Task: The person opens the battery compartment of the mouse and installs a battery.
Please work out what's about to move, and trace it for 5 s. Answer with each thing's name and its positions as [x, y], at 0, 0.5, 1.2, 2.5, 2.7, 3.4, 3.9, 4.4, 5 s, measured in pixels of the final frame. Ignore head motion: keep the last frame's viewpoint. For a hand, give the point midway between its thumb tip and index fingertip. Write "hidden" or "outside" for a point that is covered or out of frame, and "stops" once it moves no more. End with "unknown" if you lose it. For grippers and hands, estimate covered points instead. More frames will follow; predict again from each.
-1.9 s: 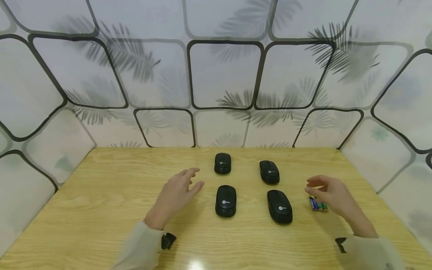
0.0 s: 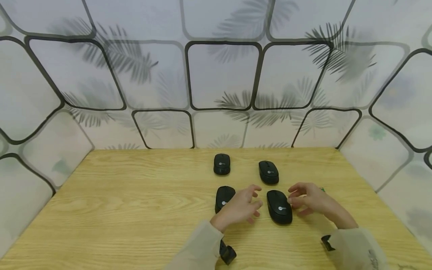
black wireless mouse: [279, 207] [279, 207] [276, 206] [271, 198] [269, 198] [255, 195] [247, 196] [236, 200] [237, 200]
left hand: [262, 195] [265, 197] [269, 199] [265, 194] [262, 193] [249, 190] [240, 191] [229, 194] [230, 194]
right hand: [288, 195] [285, 197] [282, 199] [276, 191] [274, 191] [263, 187] [254, 188] [244, 193] [246, 191]

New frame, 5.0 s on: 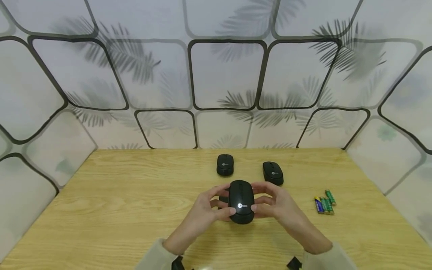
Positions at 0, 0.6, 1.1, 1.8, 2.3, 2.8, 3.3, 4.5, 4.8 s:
black wireless mouse: [241, 202] [241, 201] [241, 201] [242, 200] [242, 202] [243, 199] [242, 206] [245, 211] [246, 212]
left hand: [233, 196] [234, 195] [235, 197] [234, 201] [234, 199] [236, 200] [237, 194] [241, 200] [241, 199]
right hand: [250, 193] [250, 192] [250, 194] [252, 195] [247, 200] [244, 206] [246, 191] [244, 195] [244, 194]

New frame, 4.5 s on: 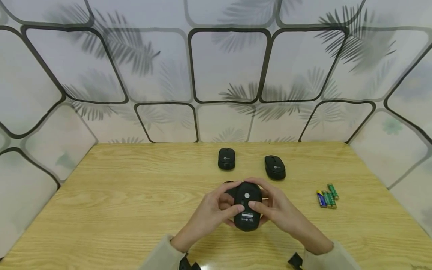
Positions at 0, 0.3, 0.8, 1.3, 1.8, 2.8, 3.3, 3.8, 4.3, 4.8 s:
black wireless mouse: [248, 206] [248, 207] [249, 208] [247, 206] [244, 203] [243, 201] [241, 200] [240, 198] stops
black battery cover: [250, 188] [251, 188] [255, 186] [270, 172] [274, 179] [281, 190] [280, 193] stops
left hand: [243, 195] [243, 195] [244, 196] [242, 194] [239, 191] [237, 189] [235, 188] [235, 187] stops
right hand: [246, 190] [246, 189] [249, 184] [269, 171] [274, 176] [281, 190] [283, 190] [290, 186] [307, 176] [326, 171]

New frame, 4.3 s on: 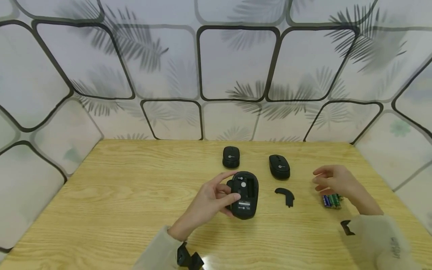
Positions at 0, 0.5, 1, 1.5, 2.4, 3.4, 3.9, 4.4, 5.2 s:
green AA battery: [340, 197] [340, 197] [340, 197] [340, 197] [340, 197] [340, 197] [341, 194] [343, 191] [335, 176]
right hand: [313, 176] [331, 171] [342, 173] [348, 178] [341, 190] [339, 191] unknown

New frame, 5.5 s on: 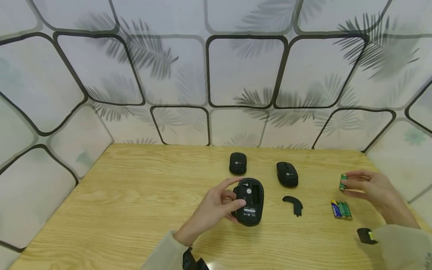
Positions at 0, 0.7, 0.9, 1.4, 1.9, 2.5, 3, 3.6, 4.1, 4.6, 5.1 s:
green AA battery: [343, 182] [333, 179] [330, 179] [322, 180] [313, 180] [303, 180] [295, 180] [285, 182] [278, 184] [271, 186] [265, 188]
right hand: [339, 179] [335, 175] [333, 175] [324, 176] [315, 176] [306, 177] [297, 178] [287, 179] [280, 179] [273, 180] [266, 183]

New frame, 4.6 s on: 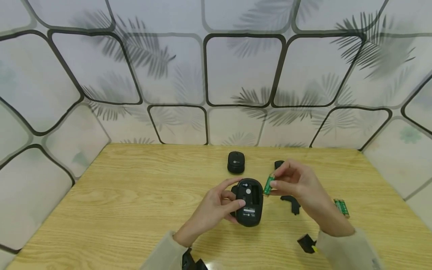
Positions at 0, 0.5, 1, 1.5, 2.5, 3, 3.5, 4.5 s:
black wireless mouse: [249, 202] [249, 203] [249, 202] [248, 199] [248, 201] [250, 201] [249, 200] [271, 196]
green AA battery: [269, 185] [262, 188] [258, 191] [254, 191] [254, 194] [256, 196] [255, 194] [275, 189]
left hand: [244, 190] [244, 190] [244, 190] [243, 187] [244, 188] [246, 190] [244, 189] [264, 189]
right hand: [271, 180] [264, 183] [260, 185] [255, 182] [248, 186] [248, 187] [248, 186] [272, 186]

